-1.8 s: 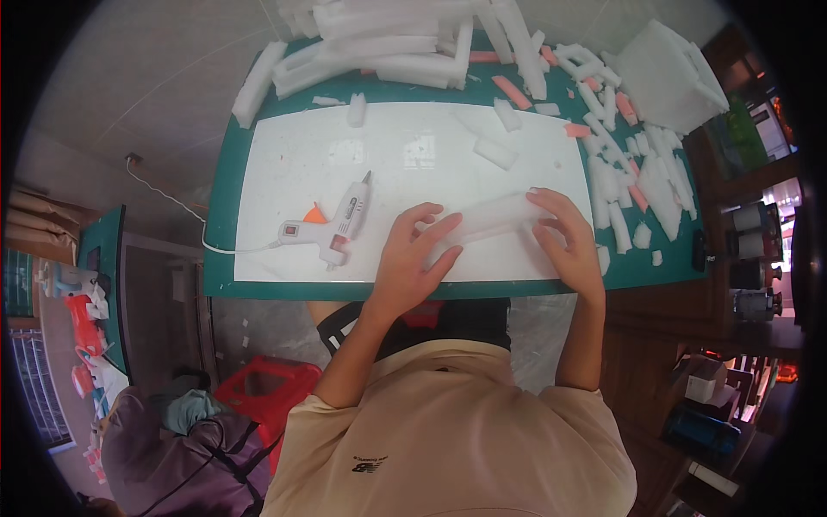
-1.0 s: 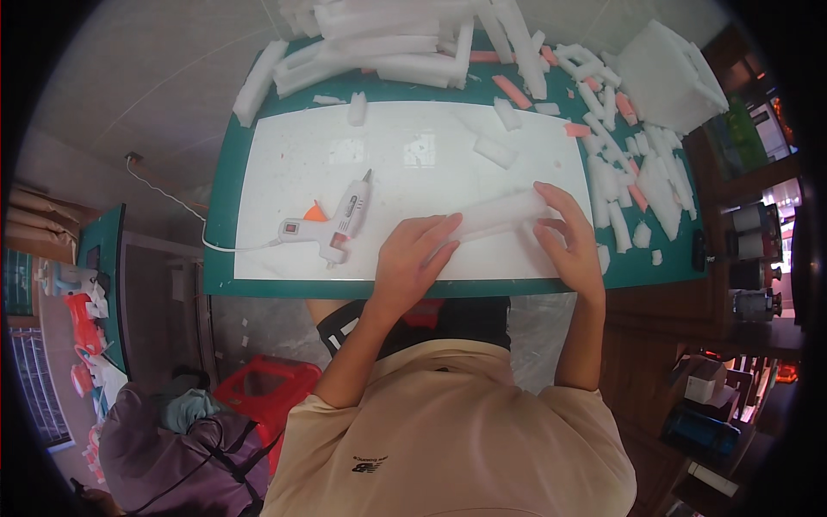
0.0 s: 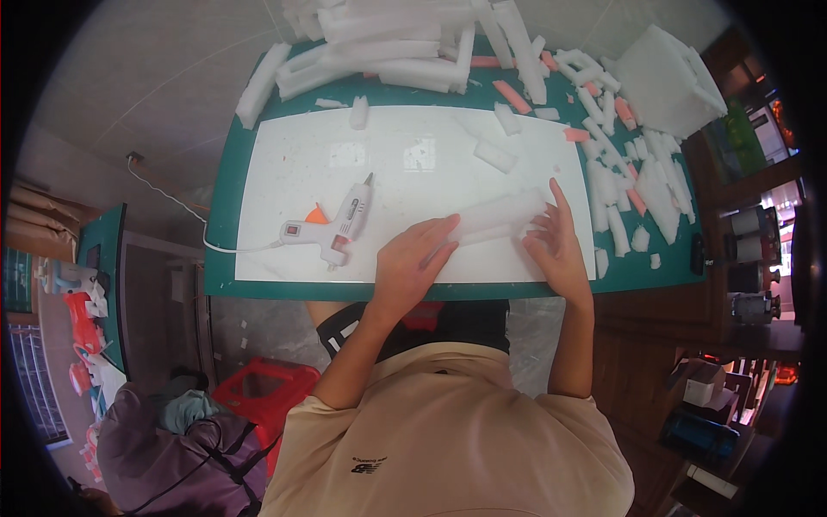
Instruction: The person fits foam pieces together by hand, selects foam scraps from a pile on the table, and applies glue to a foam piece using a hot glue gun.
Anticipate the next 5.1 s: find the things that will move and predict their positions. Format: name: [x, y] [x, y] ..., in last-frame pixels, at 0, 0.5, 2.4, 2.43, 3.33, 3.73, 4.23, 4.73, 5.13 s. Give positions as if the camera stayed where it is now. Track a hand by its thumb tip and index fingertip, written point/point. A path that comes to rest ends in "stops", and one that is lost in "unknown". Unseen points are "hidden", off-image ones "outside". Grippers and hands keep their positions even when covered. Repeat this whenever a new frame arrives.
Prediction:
white rectangular foam frame: [488, 220] [472, 216] [486, 225] [488, 225] [486, 223] [485, 222] [481, 222] [476, 230] [453, 219]
left hand: [452, 246]/[455, 218] [455, 245]/[458, 217] [450, 255]/[454, 226] [450, 254]/[453, 225] [447, 250]/[451, 220] [450, 251]/[454, 220] [452, 254]/[452, 217] [449, 268]/[438, 240] [452, 286]/[428, 254]
right hand: [527, 241]/[551, 184] [491, 212]/[463, 183] [471, 274]/[468, 266] [469, 275]/[467, 267] [466, 275]/[467, 255] [482, 260]/[488, 225] [483, 262]/[491, 226] [482, 277]/[525, 226] [480, 287]/[500, 222]

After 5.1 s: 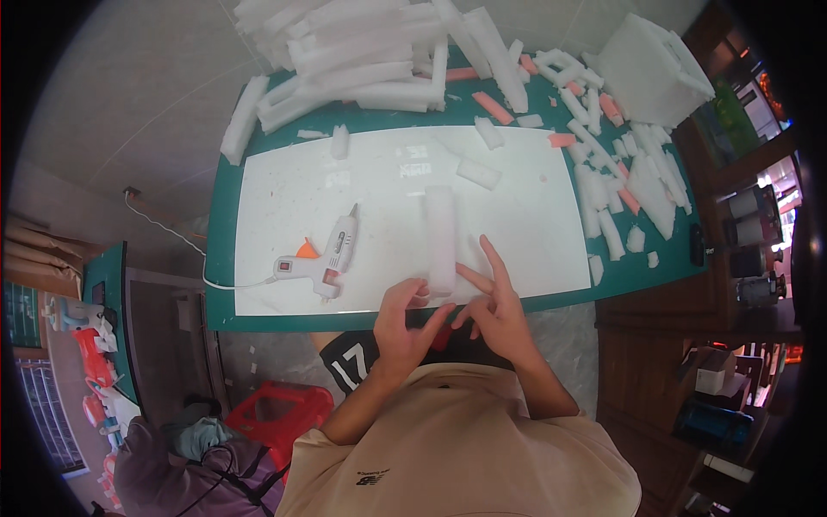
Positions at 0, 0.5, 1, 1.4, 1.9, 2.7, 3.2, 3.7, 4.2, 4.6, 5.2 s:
white rectangular foam frame: [441, 242] [460, 246] [446, 250] [453, 250] [454, 246] [451, 242] [456, 237] [454, 235] [455, 236] [454, 236] [450, 241]
white hot glue gun: [329, 260] [329, 260] [329, 260] [329, 260] [329, 260] [329, 259] [338, 280] [341, 274] [343, 278] [326, 276] [308, 256]
left hand: [446, 307]/[418, 280] [443, 310]/[439, 288] [411, 305]/[412, 293] [392, 309]/[393, 298] [310, 305]/[306, 287] [304, 276]/[311, 252] [329, 294]/[335, 277] [335, 288]/[332, 278] [334, 291]/[330, 282] [320, 291]/[323, 275] [282, 279]/[289, 253]
right hand: [473, 306]/[488, 240] [463, 304]/[507, 241] [481, 281]/[511, 215] [493, 281]/[497, 213] [496, 244]/[483, 231] [498, 236]/[482, 228] [504, 234]/[485, 227] [504, 233]/[484, 227] [502, 233]/[484, 226] stops

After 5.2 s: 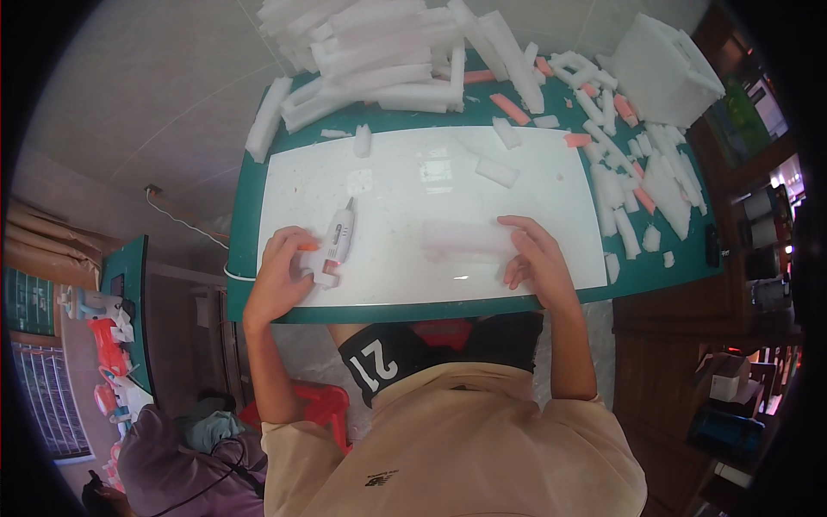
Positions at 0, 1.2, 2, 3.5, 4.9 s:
left hand: [304, 272]/[311, 247] [429, 241]/[423, 226] [431, 241]/[418, 226] [429, 245]/[420, 224] [430, 248]/[416, 235]
right hand: [514, 232]/[500, 225] [509, 239]/[496, 231] [508, 242]/[508, 220] stops

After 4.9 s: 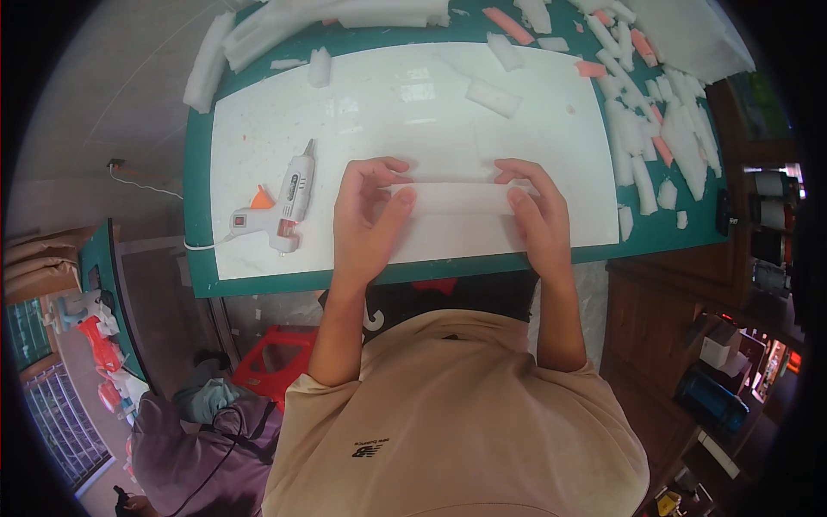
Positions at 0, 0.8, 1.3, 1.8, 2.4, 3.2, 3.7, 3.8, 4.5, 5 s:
white rectangular foam frame: [455, 198] [455, 196] [459, 217] [457, 219] [456, 219] [306, 90] outside outside outside outside
left hand: [411, 194]/[393, 178] [410, 193]/[394, 177] [416, 239]/[409, 187] [415, 263]/[415, 190] [409, 255]/[402, 191] [282, 173]/[219, 105] unknown
right hand: [509, 194]/[501, 169] [508, 195]/[501, 169] [510, 243]/[519, 182] [505, 256]/[504, 176] [503, 252]/[504, 187] [514, 213]/[520, 165] [510, 208]/[511, 171] [509, 209]/[510, 172] [515, 209]/[511, 176] [512, 203]/[503, 198]

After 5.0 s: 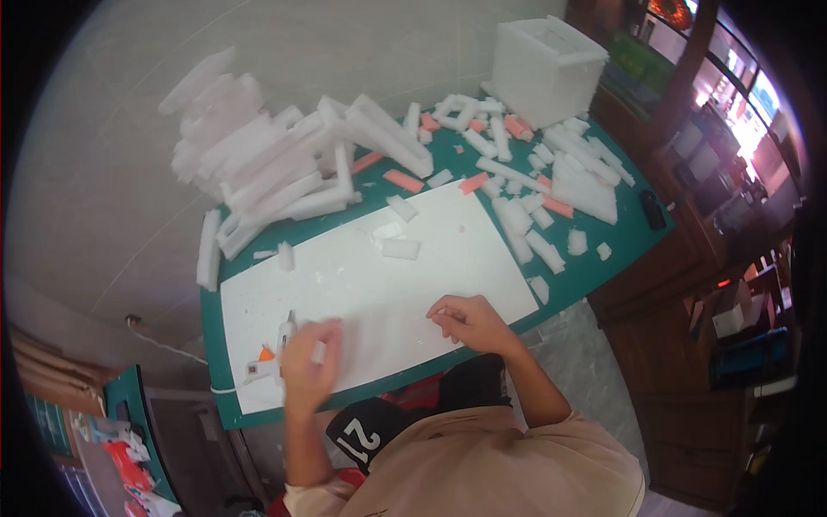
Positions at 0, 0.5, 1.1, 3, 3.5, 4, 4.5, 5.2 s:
short white foam strip: [499, 138] [499, 138] [496, 131] [557, 160] [551, 158] [551, 158] [551, 158] hidden
left hand: [327, 333]/[327, 324] [379, 354]/[378, 339] [380, 354]/[378, 343] [373, 354]/[372, 346] stops
right hand: [437, 320]/[431, 319] [472, 276]/[466, 265] [489, 152]/[491, 134] [574, 156]/[575, 158] [584, 133]/[584, 128] [572, 131]/[576, 122] [572, 141]/[576, 130] [573, 140]/[569, 130]

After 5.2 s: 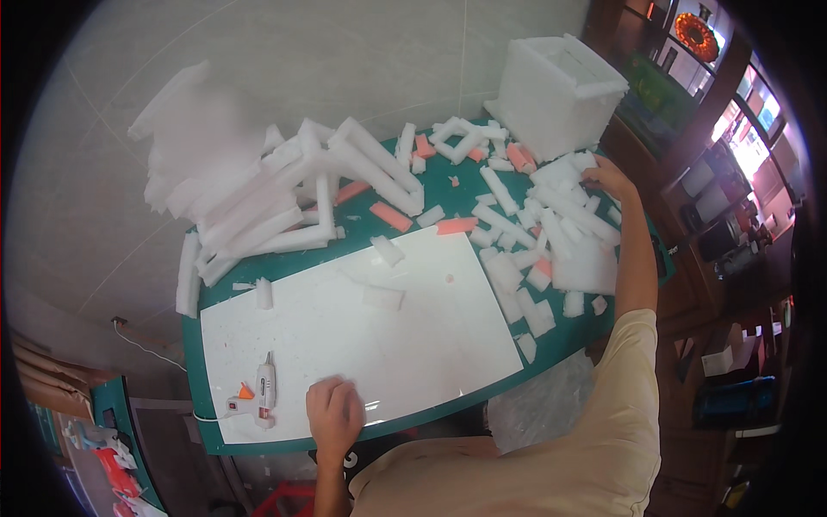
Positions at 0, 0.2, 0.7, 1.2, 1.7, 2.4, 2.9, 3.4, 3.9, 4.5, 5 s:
small white foam block: [585, 163] [600, 161] [621, 171] [549, 207] [555, 240] [545, 242] [565, 255] [558, 280] [392, 401] [373, 404] [341, 418]
left hand: [352, 396]/[350, 387] [353, 395]/[351, 386] [355, 392]/[353, 384] [362, 395]/[359, 388] [365, 398]/[362, 391] [364, 399]/[362, 393] [363, 398]/[361, 391] [361, 398]/[360, 390] [381, 423]/[368, 405] [368, 417]/[363, 397] [340, 432]/[340, 415]
right hand: [583, 175]/[579, 162] [596, 172]/[593, 161] [618, 190]/[615, 154] [544, 231]/[541, 188] [555, 264]/[550, 235] [549, 257]/[551, 236] [563, 271]/[568, 238] [565, 286]/[558, 255] [405, 413]/[404, 385] [393, 404]/[393, 397] [430, 393]/[428, 391]

